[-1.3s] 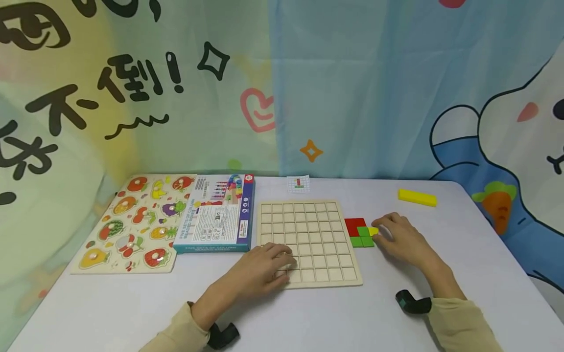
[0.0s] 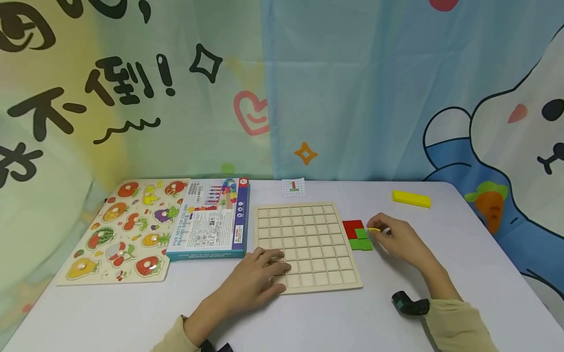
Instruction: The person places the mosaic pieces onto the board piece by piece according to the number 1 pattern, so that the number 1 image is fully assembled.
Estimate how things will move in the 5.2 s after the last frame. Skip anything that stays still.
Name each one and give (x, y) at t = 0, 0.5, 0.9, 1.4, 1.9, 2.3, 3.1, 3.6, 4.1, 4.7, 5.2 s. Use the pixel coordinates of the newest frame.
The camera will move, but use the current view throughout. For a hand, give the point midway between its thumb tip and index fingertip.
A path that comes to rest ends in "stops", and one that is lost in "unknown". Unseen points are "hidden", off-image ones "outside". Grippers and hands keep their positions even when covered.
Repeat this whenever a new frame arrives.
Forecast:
yellow mosaic tile: (374, 231) (353, 232) (339, 233) (326, 227) (313, 223) (301, 220) (292, 218) stops
right hand: (374, 229) (358, 226) (344, 226) (334, 220) (320, 216) (309, 214) (299, 212) (299, 215) (299, 213) (330, 211) (353, 213)

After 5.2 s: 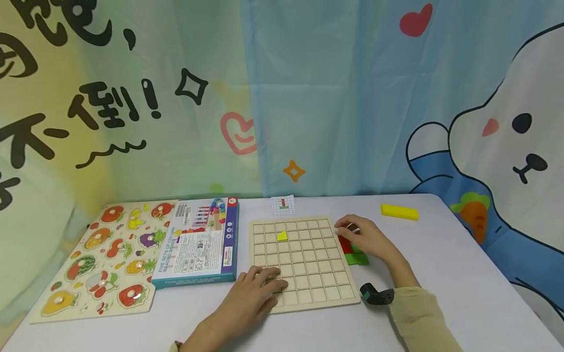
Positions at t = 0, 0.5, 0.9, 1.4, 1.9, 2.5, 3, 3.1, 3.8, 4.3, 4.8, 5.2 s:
red square tile: (353, 237) (353, 237) (354, 237) (353, 236) (354, 236) (338, 230) (325, 232) (322, 231) (302, 231) (295, 233) stops
right hand: (343, 227) (358, 233) (360, 233) (360, 233) (360, 230) (346, 225) (334, 227) (330, 227) (311, 225) (303, 226) stops

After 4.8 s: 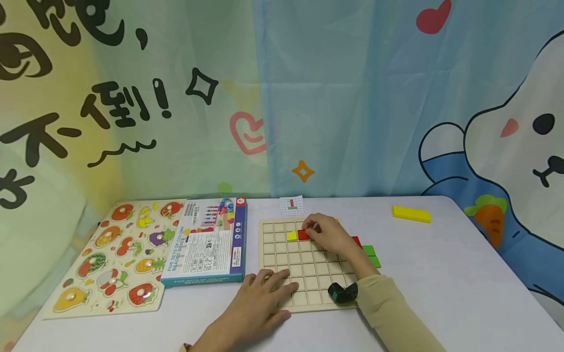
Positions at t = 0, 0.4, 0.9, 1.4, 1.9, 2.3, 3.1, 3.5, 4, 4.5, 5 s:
red square tile: (355, 240) (355, 240) (355, 240) (355, 240) (355, 240) (354, 240) (352, 236) (338, 238) (323, 240) (306, 243) (305, 246)
right hand: (311, 229) (310, 231) (317, 231) (341, 230) (357, 234) (360, 237) (356, 234) (344, 234) (330, 235) (314, 237) (313, 239)

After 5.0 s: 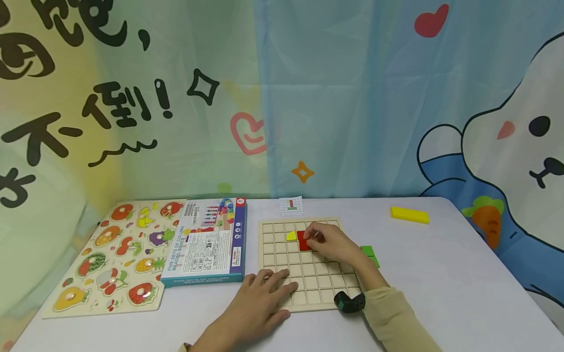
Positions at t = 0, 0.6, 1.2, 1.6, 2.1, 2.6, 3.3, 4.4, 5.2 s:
red square tile: (356, 253) (356, 253) (356, 253) (356, 253) (356, 253) (356, 253) (358, 250) (346, 245) (326, 250)
right hand: (312, 239) (313, 241) (327, 235) (345, 237) (356, 240) (359, 244) (360, 249) (351, 242) (332, 246)

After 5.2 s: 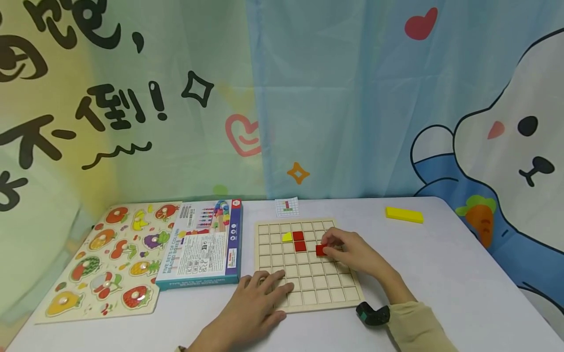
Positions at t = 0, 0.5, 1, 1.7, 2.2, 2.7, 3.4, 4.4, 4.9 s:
red square tile: (322, 250) (312, 251) (304, 254) stops
right hand: (328, 246) (319, 247) (312, 249) (310, 251) (309, 252) (310, 253) (325, 247) (369, 245) (376, 250)

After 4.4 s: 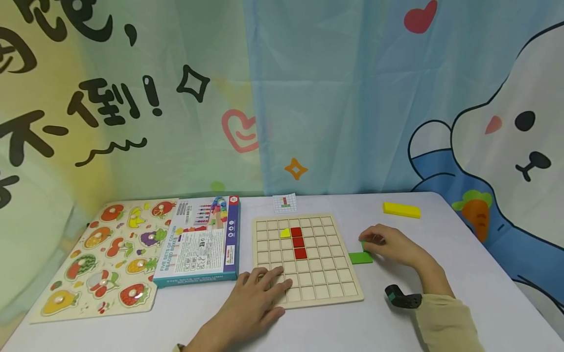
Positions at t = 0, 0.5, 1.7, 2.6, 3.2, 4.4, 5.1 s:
green square tile: (366, 246) (372, 247) (345, 250) (321, 252) (301, 260) (290, 266) (289, 266)
right hand: (367, 241) (374, 245) (347, 245) (328, 247) (309, 254) (298, 259) (297, 259)

